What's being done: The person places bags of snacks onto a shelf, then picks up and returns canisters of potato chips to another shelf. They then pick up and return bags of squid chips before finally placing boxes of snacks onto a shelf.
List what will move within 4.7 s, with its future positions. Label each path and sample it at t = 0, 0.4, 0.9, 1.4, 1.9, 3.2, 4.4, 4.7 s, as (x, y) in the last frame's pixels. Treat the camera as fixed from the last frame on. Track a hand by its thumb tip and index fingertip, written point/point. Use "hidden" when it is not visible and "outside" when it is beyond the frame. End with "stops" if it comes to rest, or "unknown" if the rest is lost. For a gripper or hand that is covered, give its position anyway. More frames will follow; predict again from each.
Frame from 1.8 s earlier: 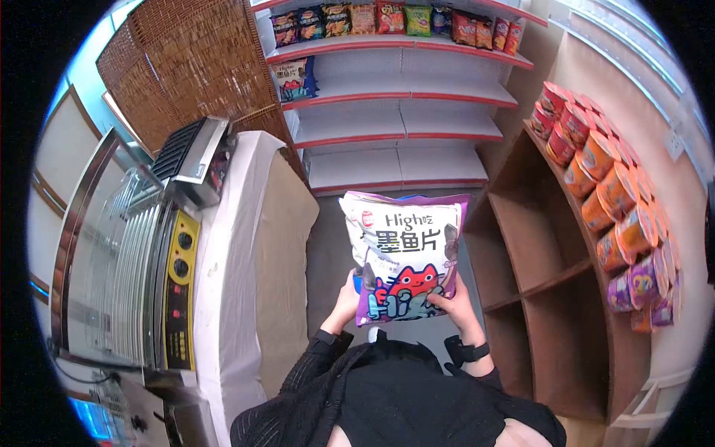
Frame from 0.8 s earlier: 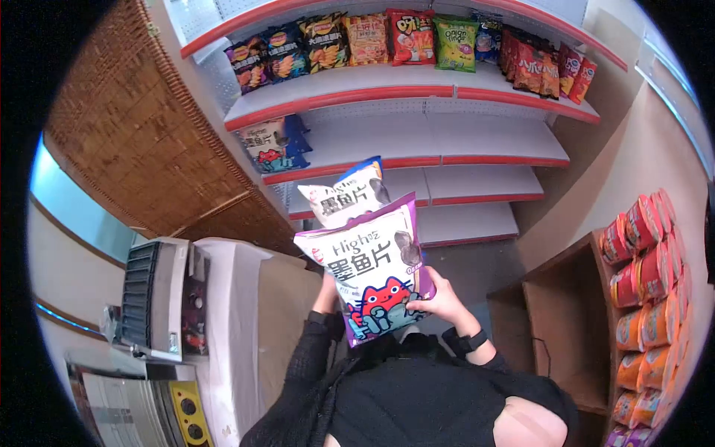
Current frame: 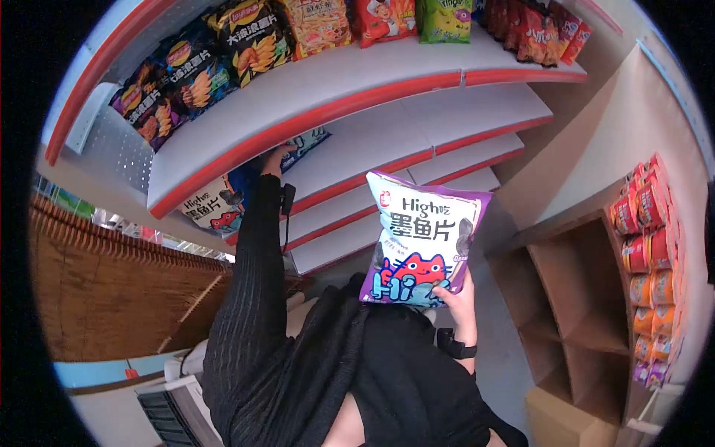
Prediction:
purple and white squid chip bag: (422, 240) (384, 226) (314, 167) (291, 169) (309, 166) stops
left hand: (284, 157)/(296, 140) (272, 137)/(270, 125) (291, 204)/(294, 197) (297, 237)/(304, 233) (395, 237)/(399, 238) (536, 408)/(535, 406) unknown
right hand: (432, 287)/(449, 259) (407, 273)/(427, 247) (345, 180)/(360, 157) (319, 171)/(334, 144) (434, 268)/(436, 258) (532, 428)/(534, 423) outside outside

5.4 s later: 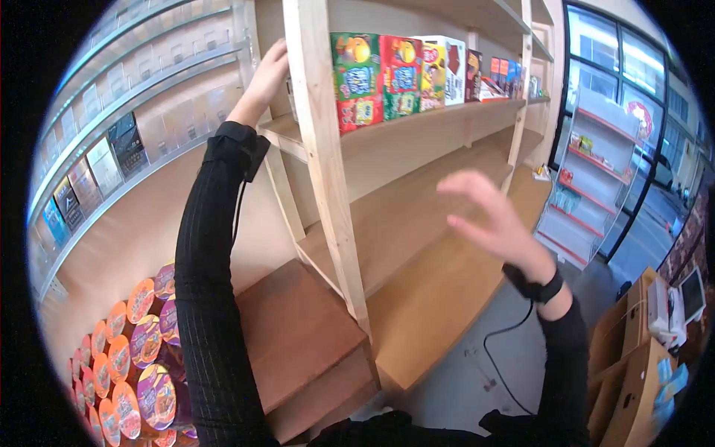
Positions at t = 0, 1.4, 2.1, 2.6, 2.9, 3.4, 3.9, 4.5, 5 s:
stack of three green snack boxes: (344, 80) (339, 82) (323, 80) (193, 108) (309, 290) outside outside hidden hidden
left hand: (296, 49)/(304, 42) (307, 58)/(307, 46) (291, 47)/(293, 40) (147, 78)/(146, 74) (346, 371)/(267, 296) outside unknown
right hand: (454, 220)/(445, 193) (351, 64)/(332, 42) (338, 55)/(341, 29) (379, 66)/(373, 29) (465, 200)/(442, 145) outside outside unknown

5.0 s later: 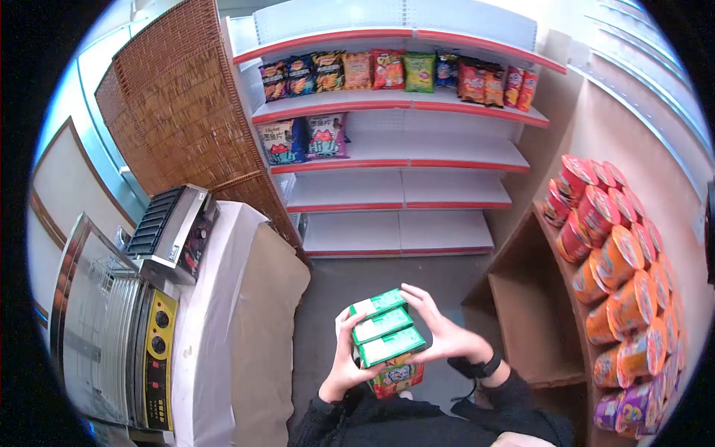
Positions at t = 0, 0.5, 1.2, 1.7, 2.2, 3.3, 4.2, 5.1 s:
stack of three green snack boxes: (387, 339) (285, 166) (256, 69) (290, 23) (280, 23) (266, 29) (259, 32) (251, 37)
left hand: (387, 366)/(363, 313) (296, 205)/(270, 154) (269, 85)/(249, 58) (287, 11)/outside (270, 12)/(268, 5) (278, 47)/(275, 37) (262, 88)/(258, 79) (259, 112)/(255, 105)
right hand: (410, 364)/(403, 293) (320, 185)/(277, 138) (279, 72)/(239, 56) (290, 15)/(276, 1) (276, 20)/(270, 13) (261, 26)/(264, 22) (249, 33)/(257, 25) (237, 30)/(243, 26)

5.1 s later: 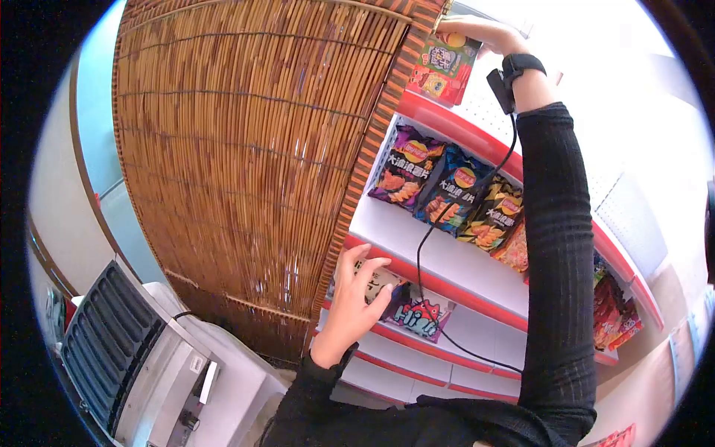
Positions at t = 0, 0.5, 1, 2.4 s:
left hand: (388, 289)/(386, 263) (381, 295)/(379, 272) (368, 304)/(366, 282) (355, 323)/(351, 301)
right hand: (435, 29)/(438, 30) (440, 23)/(443, 24) (441, 32)/(447, 34) (471, 22)/(470, 30)

